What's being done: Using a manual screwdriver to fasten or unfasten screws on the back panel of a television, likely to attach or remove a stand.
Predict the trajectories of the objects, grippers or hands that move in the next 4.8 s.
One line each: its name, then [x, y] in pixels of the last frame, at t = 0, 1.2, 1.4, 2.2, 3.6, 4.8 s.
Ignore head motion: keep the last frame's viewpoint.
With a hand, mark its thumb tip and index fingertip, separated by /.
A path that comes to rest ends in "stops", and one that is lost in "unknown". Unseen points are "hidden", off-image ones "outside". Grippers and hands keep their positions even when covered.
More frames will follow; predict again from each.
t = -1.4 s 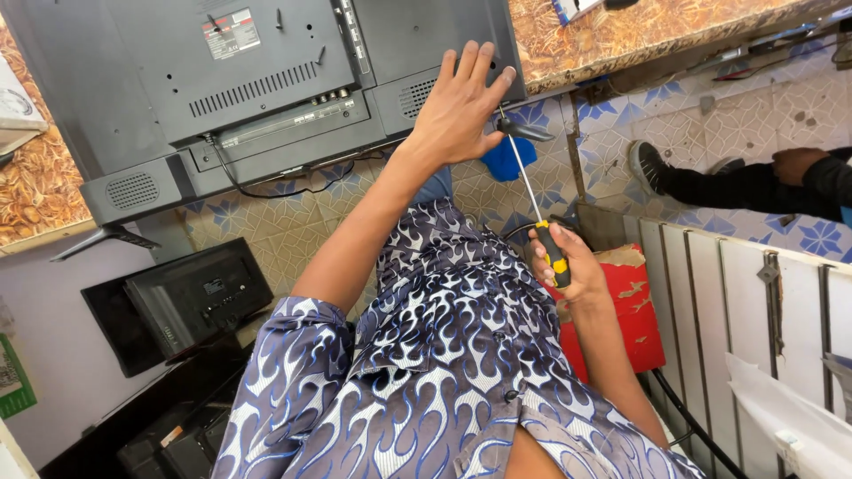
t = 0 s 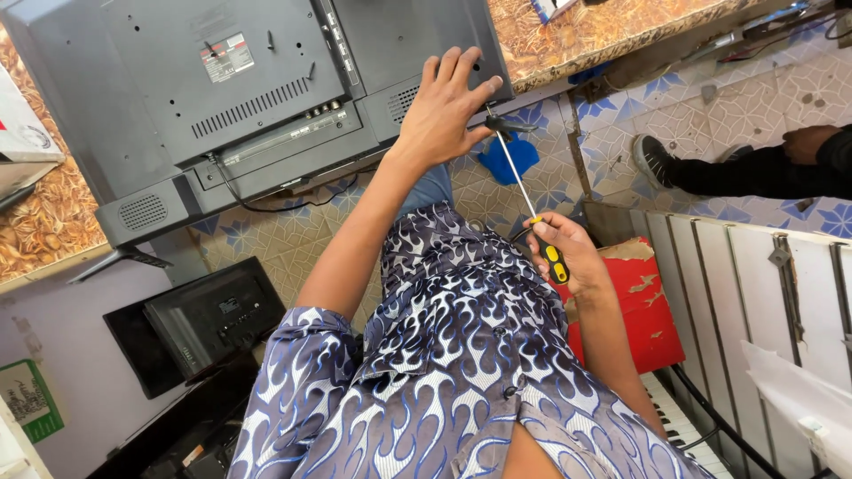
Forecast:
left hand: [492, 131]/[497, 79] [492, 137]/[494, 89] [491, 135]/[494, 86] [490, 135]/[495, 85] [489, 137]/[493, 86] [491, 132]/[501, 131]
right hand: [535, 228]/[527, 226] [532, 227]/[541, 214] [554, 233]/[560, 224] [535, 247]/[552, 215] [584, 239]/[564, 227] [590, 247]/[578, 234]

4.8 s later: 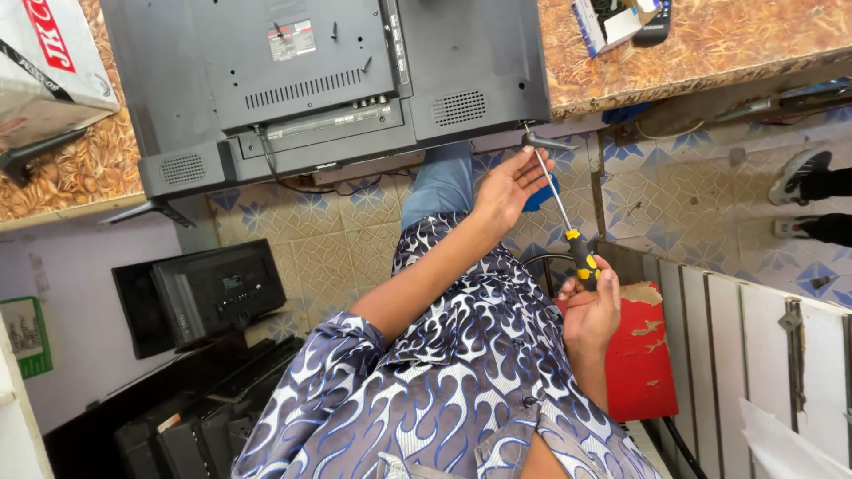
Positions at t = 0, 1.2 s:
yellow and black screwdriver: [572, 236] [598, 242]
right hand: [609, 274]/[598, 260] [635, 283]/[638, 272]

